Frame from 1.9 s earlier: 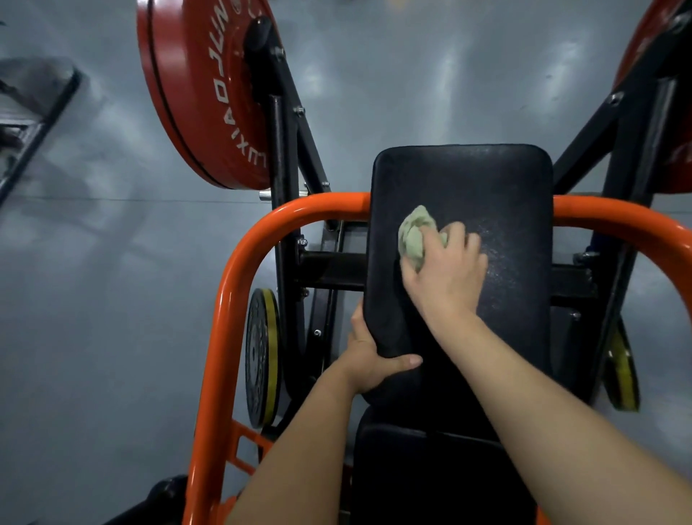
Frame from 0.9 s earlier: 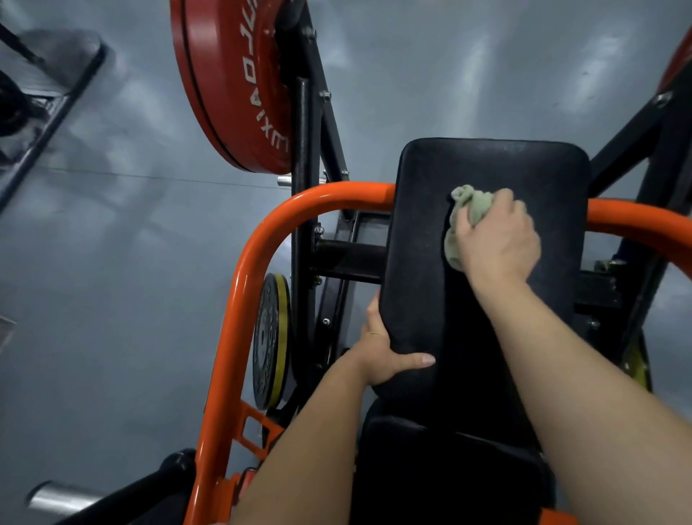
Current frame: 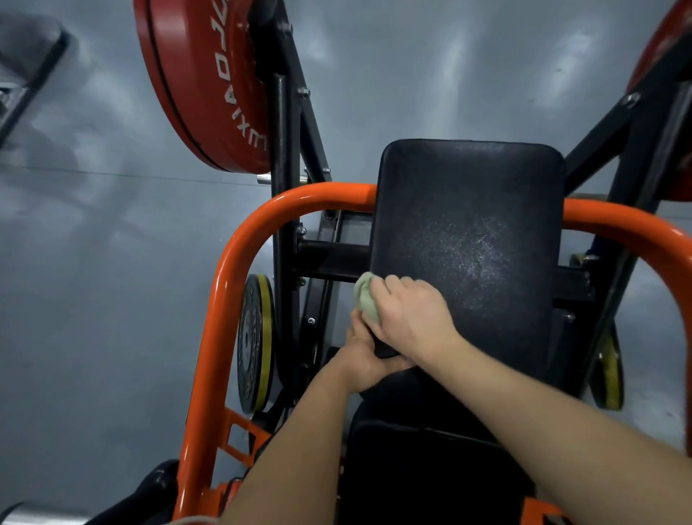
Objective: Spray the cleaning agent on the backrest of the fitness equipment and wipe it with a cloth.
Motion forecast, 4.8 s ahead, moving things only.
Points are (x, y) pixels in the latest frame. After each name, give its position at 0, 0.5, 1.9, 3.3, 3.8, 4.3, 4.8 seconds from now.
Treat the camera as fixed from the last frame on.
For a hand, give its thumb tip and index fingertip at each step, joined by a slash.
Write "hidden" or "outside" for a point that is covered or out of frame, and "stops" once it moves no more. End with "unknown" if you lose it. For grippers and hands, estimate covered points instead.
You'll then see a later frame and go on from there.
light green cloth: (368, 296) (378, 290) (359, 318) (379, 261) (453, 165) (450, 111) (456, 130)
left hand: (414, 361)/(359, 295) (380, 385)/(364, 331) (347, 406)/(354, 418) (357, 297)/(373, 313) (354, 239)/(359, 252) (356, 236)/(365, 254) (366, 181)/(378, 197)
right hand: (369, 307)/(388, 297) (381, 302)/(394, 299) (359, 338)/(379, 324) (405, 258)/(414, 245) (475, 158)/(483, 142) (456, 115)/(469, 95) (461, 120)/(475, 119)

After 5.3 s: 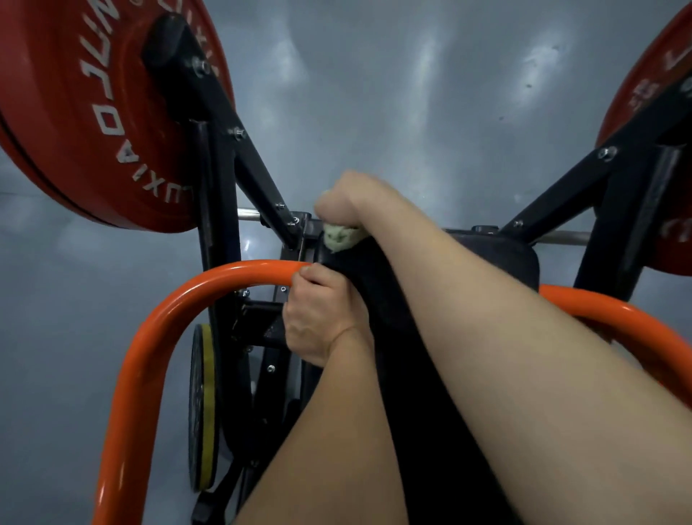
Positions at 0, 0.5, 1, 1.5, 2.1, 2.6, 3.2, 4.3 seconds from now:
light green cloth: (342, 235) (350, 234) (329, 236) (449, 225) (334, 237) (436, 231) (491, 238) (533, 256)
left hand: (299, 268)/(310, 274) (298, 266)/(311, 272) (301, 267)/(312, 273) (299, 268)/(313, 276) (298, 268)/(309, 278) (298, 269)/(313, 279) (295, 268)/(294, 281) (296, 272)/(308, 282)
right hand: (326, 207)/(339, 214) (345, 205)/(352, 207) (314, 202)/(325, 206) (419, 211)/(433, 224) (329, 204)/(338, 202) (430, 201)/(441, 201) (491, 211)/(491, 220) (510, 239)/(514, 244)

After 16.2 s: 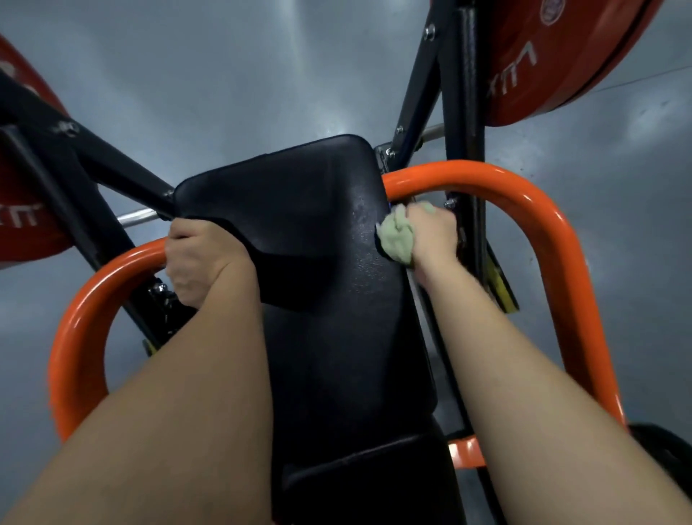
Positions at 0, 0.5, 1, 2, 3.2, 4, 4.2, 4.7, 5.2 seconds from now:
light green cloth: hidden (438, 387) (364, 167) (252, 180) (271, 165) (164, 215) (224, 194) (265, 168) (188, 201)

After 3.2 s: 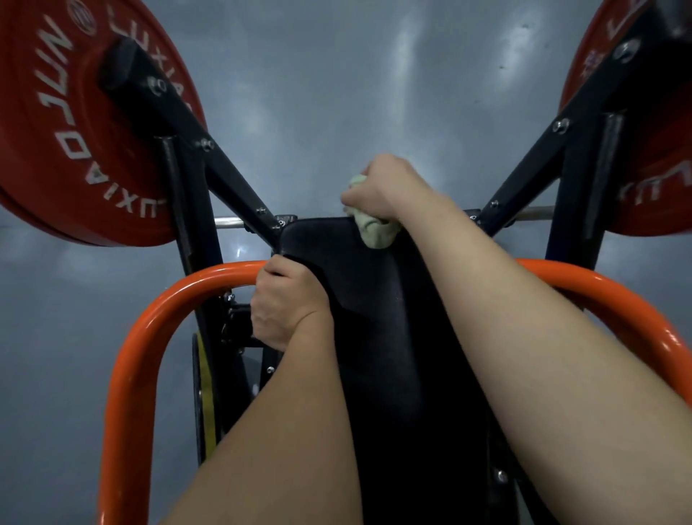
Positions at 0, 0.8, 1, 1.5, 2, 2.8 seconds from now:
light green cloth: (373, 223) (264, 244) (323, 240) (368, 226) (291, 241) (319, 241)
right hand: (350, 197)/(362, 195) (259, 227)/(261, 209) (285, 210)/(301, 203) (337, 197)/(350, 202) (254, 212)/(278, 212) (285, 203)/(310, 199)

